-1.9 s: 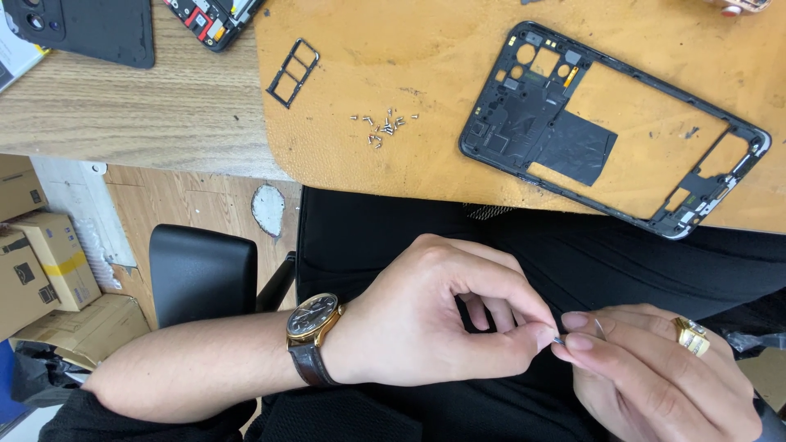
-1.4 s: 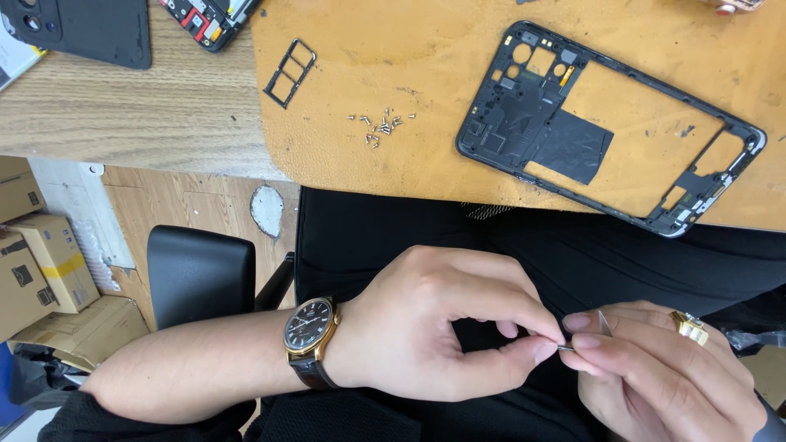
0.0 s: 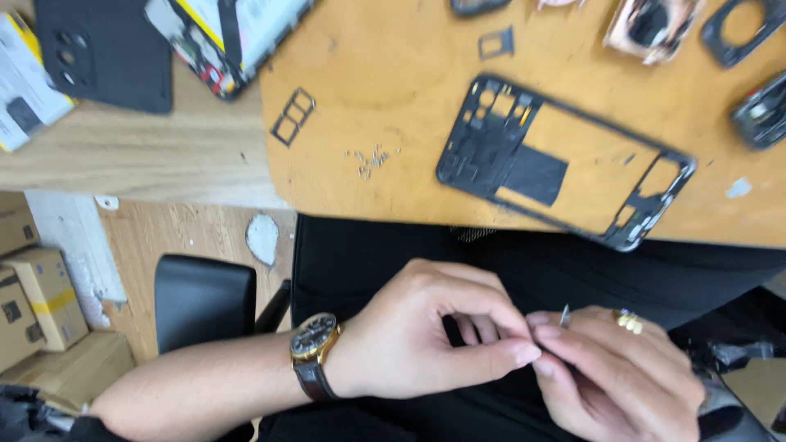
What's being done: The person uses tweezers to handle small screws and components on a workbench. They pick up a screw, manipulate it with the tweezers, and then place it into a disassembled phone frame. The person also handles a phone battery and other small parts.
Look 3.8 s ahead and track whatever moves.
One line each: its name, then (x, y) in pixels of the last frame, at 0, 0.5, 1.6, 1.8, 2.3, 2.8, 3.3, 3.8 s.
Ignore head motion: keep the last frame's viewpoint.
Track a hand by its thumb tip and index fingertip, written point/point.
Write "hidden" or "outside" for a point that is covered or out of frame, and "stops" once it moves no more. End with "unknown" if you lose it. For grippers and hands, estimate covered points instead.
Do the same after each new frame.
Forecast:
tiny dark metal phone component: hidden hidden (533, 335) (527, 323) (514, 310) (513, 311) (517, 309) (526, 310)
thin pointed metal blade tool: (565, 317) (557, 294) (584, 302) (575, 328) (548, 310) (543, 308) stops
left hand: (529, 355)/(532, 350) (521, 331)/(517, 328) (522, 335)/(518, 332) (517, 326)/(519, 319) (501, 312)/(501, 316) (499, 308)/(500, 312) (499, 308)/(507, 306) (503, 312)/(512, 311)
right hand: (534, 347)/(545, 330) (517, 313)/(527, 302) (568, 321)/(541, 322) (561, 328)/(577, 328) (548, 318)/(555, 303) (540, 312)/(559, 301) (537, 315)/(554, 306) (537, 316)/(559, 309)

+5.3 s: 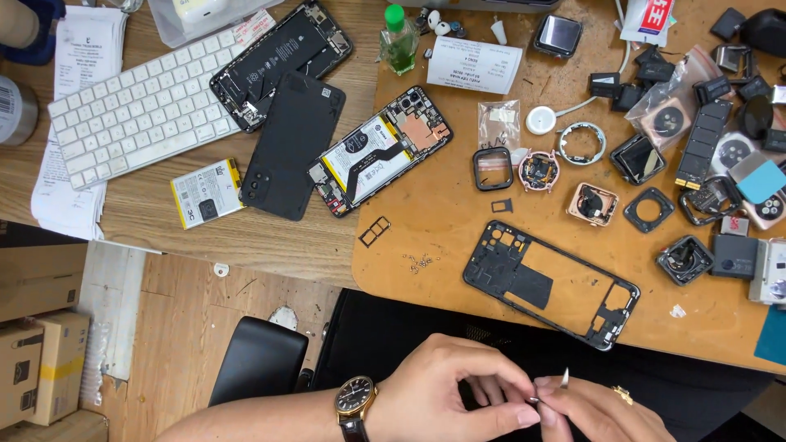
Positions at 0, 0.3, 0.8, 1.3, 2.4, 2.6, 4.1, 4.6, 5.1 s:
tiny dark metal phone component: (533, 400) (532, 393) (530, 380) (518, 386) (499, 374) (499, 375) (496, 371) (501, 368) (485, 349)
thin pointed metal blade tool: (565, 378) (548, 372) (561, 353) (550, 363) (532, 357) (531, 357) (529, 354) (534, 346) (546, 361)
left hand: (529, 418)/(532, 395) (516, 399)/(518, 394) (506, 397)/(495, 389) (500, 396)/(512, 375) (493, 378)/(494, 378) (492, 379)/(493, 379) (491, 374)/(494, 375) (490, 375)/(492, 367) (477, 358)/(473, 358)
right hand: (548, 393)/(538, 384) (531, 385)/(524, 377) (542, 365)/(530, 354) (525, 373)/(523, 371) (511, 361)/(507, 366) (510, 361)/(507, 365) (509, 359)/(506, 361) (510, 360)/(514, 354) (536, 386)/(571, 375)

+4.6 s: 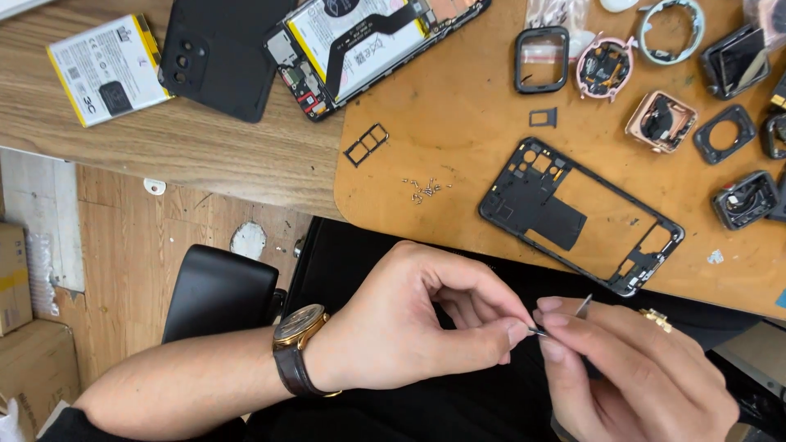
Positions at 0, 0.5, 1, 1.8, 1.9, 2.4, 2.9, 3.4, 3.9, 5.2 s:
tiny dark metal phone component: (538, 331) (526, 312) (525, 320) (520, 321) (518, 319) (514, 316) (517, 316) (522, 319) (528, 324) (527, 326)
thin pointed metal blade tool: (583, 306) (588, 319) (591, 330) (567, 340) (558, 339) (545, 331) (546, 329) (549, 332) (553, 337) (548, 342)
left hand: (528, 341)/(529, 331) (514, 321)/(509, 322) (512, 331)/(505, 330) (506, 327)/(498, 337) (506, 325)/(495, 336) (503, 323)/(487, 335) (506, 324)/(498, 329) (507, 319)/(500, 331) (506, 321)/(506, 335) (509, 328)/(510, 336)
right hand: (547, 319)/(555, 314) (567, 344)/(622, 340) (558, 330)/(578, 319) (556, 337)/(558, 327) (551, 337)/(552, 326) (535, 328)/(546, 325) (534, 333)/(544, 330) (540, 337)/(546, 334) (543, 340)/(545, 333) (536, 344)/(535, 337)

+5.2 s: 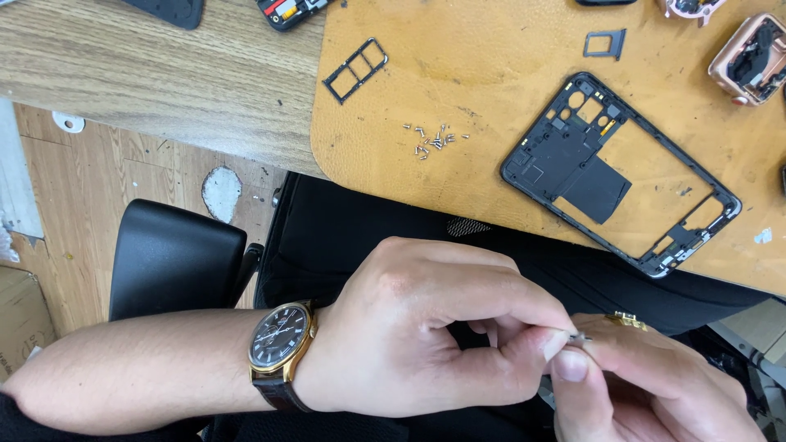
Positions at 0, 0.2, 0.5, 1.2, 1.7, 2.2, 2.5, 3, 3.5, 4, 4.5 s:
tiny dark metal phone component: (577, 338) (578, 338) (580, 339) (584, 345) (583, 346) (590, 346) (593, 350) (579, 354) (581, 362) (570, 359) (577, 355)
thin pointed metal blade tool: (580, 339) (593, 340) (589, 340) (593, 345) (582, 346) (583, 346) (667, 369) hidden hidden hidden (600, 361)
left hand: (551, 337)/(553, 349) (559, 341)/(553, 350) (547, 329)/(553, 351) (548, 335)/(545, 353) (548, 340)/(554, 345) (550, 333)/(560, 350) (553, 332)/(564, 352) (554, 342)/(561, 352) (557, 348)/(573, 355) (557, 355)/(567, 361) (558, 353)/(566, 358)
right hand: (566, 341)/(563, 331) (581, 337)/(580, 331) (572, 340)/(575, 333) (579, 345)/(567, 336) (570, 347)/(574, 340) (570, 347)/(571, 338) (647, 352)/(614, 338) (599, 344)/(592, 335) (599, 355)/(594, 347) (586, 359)/(588, 349) (593, 354)/(592, 342)

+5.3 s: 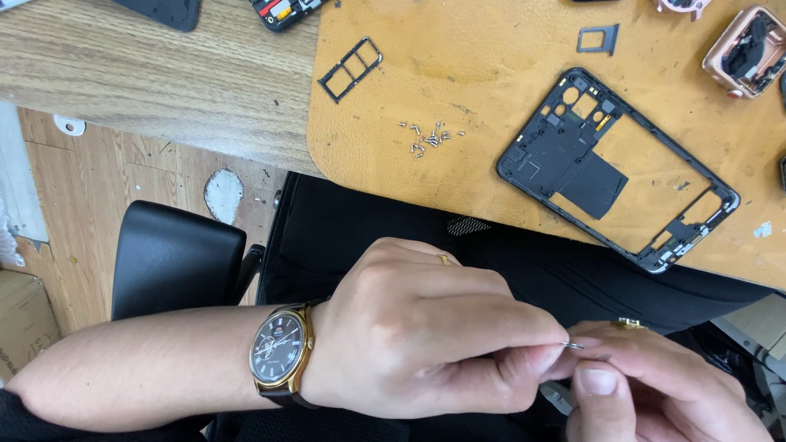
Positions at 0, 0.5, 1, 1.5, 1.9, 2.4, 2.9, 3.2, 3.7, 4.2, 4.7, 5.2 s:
thin pointed metal blade tool: (598, 357) (579, 356) (575, 355) (581, 358) (579, 359) (577, 356) (575, 353) (572, 348) (578, 347) (577, 343) (576, 352) (611, 361)
left hand: (546, 334)/(539, 341) (542, 358)/(541, 346) (546, 355)/(542, 346) (542, 342)/(524, 356) (545, 355)/(533, 355) (547, 359)/(537, 353) (545, 360)/(541, 347) (546, 358)/(538, 345) (542, 362)/(547, 339) (542, 363)/(550, 330) (545, 359)/(560, 336) (549, 352)/(552, 357)
right hand: (592, 355)/(582, 340) (565, 352)/(566, 347) (561, 357)/(566, 346) (571, 364)/(563, 347) (567, 361)/(567, 349) (563, 360)/(564, 350) (562, 355)/(567, 348) (558, 353)/(562, 342) (562, 357)/(565, 338) (560, 348)/(568, 341) (570, 354)/(565, 341) (595, 363)/(587, 342)

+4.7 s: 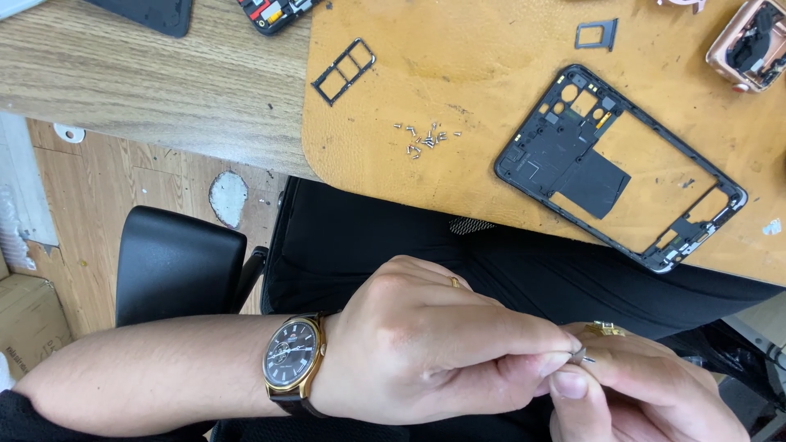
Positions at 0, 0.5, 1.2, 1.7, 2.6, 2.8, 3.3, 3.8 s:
thin pointed metal blade tool: (578, 356) (613, 366) (610, 363) (597, 362) (580, 360) stops
left hand: (543, 366)/(559, 342) (548, 359)/(552, 364) (552, 352)/(565, 357) (546, 348)/(561, 358) (535, 354)/(531, 357) (536, 351)/(530, 360) (537, 355)/(533, 358) (530, 348)/(523, 378)
right hand: (572, 359)/(567, 346) (598, 368)/(589, 346) (594, 351)/(585, 338) (582, 357)/(568, 343) (569, 356)/(559, 340) (569, 356)/(565, 340) (564, 358)/(559, 346) (569, 359)/(566, 342)

